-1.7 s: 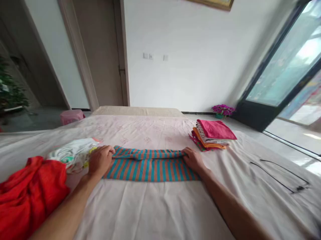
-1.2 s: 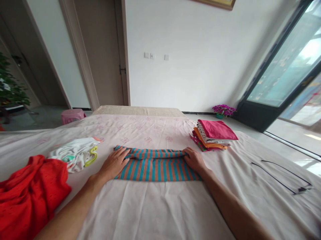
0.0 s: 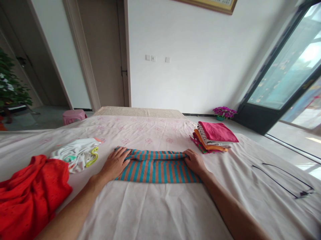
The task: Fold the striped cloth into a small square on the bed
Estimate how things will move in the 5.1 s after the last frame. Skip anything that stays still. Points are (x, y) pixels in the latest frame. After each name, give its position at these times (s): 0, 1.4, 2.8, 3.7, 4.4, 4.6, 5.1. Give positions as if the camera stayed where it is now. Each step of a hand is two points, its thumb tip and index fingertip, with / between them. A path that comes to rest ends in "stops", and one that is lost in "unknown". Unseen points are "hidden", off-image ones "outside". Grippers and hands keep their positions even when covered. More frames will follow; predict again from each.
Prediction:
teal and orange striped cloth: (153, 167) (154, 166) (144, 160) (146, 159) (144, 159) (144, 158) (140, 159)
left hand: (128, 159)/(131, 151) (124, 163)/(131, 158) (109, 146)/(105, 143) (118, 160)/(123, 158) (128, 161)/(129, 151) (125, 160)/(124, 151) (104, 151)/(108, 147)
right hand: (187, 159)/(182, 156) (190, 166)/(181, 160) (179, 143)/(179, 142) (181, 146)/(177, 146) (152, 157)/(150, 149) (160, 153)/(159, 146) (171, 150)/(172, 143)

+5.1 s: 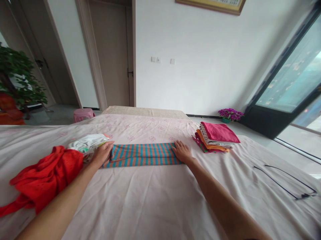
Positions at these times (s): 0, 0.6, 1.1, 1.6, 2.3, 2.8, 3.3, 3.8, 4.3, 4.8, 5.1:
teal and orange striped cloth: (144, 154) (148, 154) (139, 155) (133, 154) (137, 154) (152, 153) (141, 154) (139, 153) (141, 153) stops
left hand: (112, 145)/(115, 142) (121, 161)/(125, 155) (119, 161)/(123, 155) (118, 161)/(123, 155) (118, 161)/(123, 155) (115, 160)/(121, 155) (115, 160)/(121, 155) (116, 160)/(123, 155) (130, 161)/(135, 155) (123, 161)/(129, 158) (123, 161)/(128, 159)
right hand: (173, 147)/(175, 142) (178, 150)/(183, 152) (154, 142)/(157, 141) (134, 153)/(135, 145) (154, 153)/(156, 151) (170, 143)/(168, 140) (138, 139)/(139, 135) (138, 147)/(138, 141) (148, 137)/(145, 135) (139, 155)/(137, 149) (155, 147)/(157, 142)

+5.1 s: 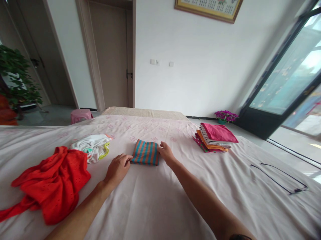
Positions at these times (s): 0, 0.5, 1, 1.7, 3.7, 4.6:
teal and orange striped cloth: (145, 153) (145, 153) (155, 154) (158, 152) (161, 153) (161, 155)
left hand: (128, 161)/(132, 159) (129, 163)/(133, 162) (130, 161)/(134, 159) (130, 163)/(135, 163) (147, 157)/(144, 156) (153, 153)/(152, 149)
right hand: (158, 147)/(160, 142) (150, 153)/(150, 148) (157, 146)/(157, 138) (154, 163)/(144, 159) (171, 153)/(174, 144) (177, 146)/(176, 147)

